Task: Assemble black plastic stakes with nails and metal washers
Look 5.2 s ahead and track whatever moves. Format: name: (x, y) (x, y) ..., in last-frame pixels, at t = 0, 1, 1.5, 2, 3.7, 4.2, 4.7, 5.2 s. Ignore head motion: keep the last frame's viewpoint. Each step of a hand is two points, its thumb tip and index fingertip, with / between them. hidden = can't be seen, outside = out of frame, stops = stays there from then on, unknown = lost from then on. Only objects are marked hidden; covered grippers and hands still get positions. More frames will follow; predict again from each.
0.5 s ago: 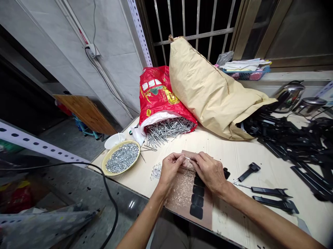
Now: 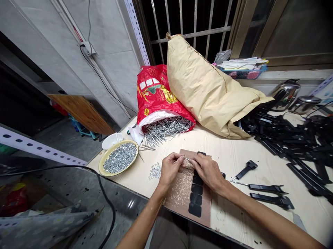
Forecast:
metal nail with washer: (188, 159) (203, 162) (200, 181) (200, 184) hidden hidden hidden hidden
black plastic stake: hidden hidden hidden hidden hidden outside (289, 170) (275, 184)
left hand: (185, 157)/(184, 157) (190, 159)/(193, 155) (184, 160)/(185, 156) (184, 159)/(185, 156) (188, 160)/(187, 154) unknown
right hand: (192, 161)/(192, 163) (209, 162)/(208, 164) (209, 178)/(207, 182) (207, 175)/(210, 179) outside outside (274, 167)/(274, 157) (264, 185)/(257, 173)

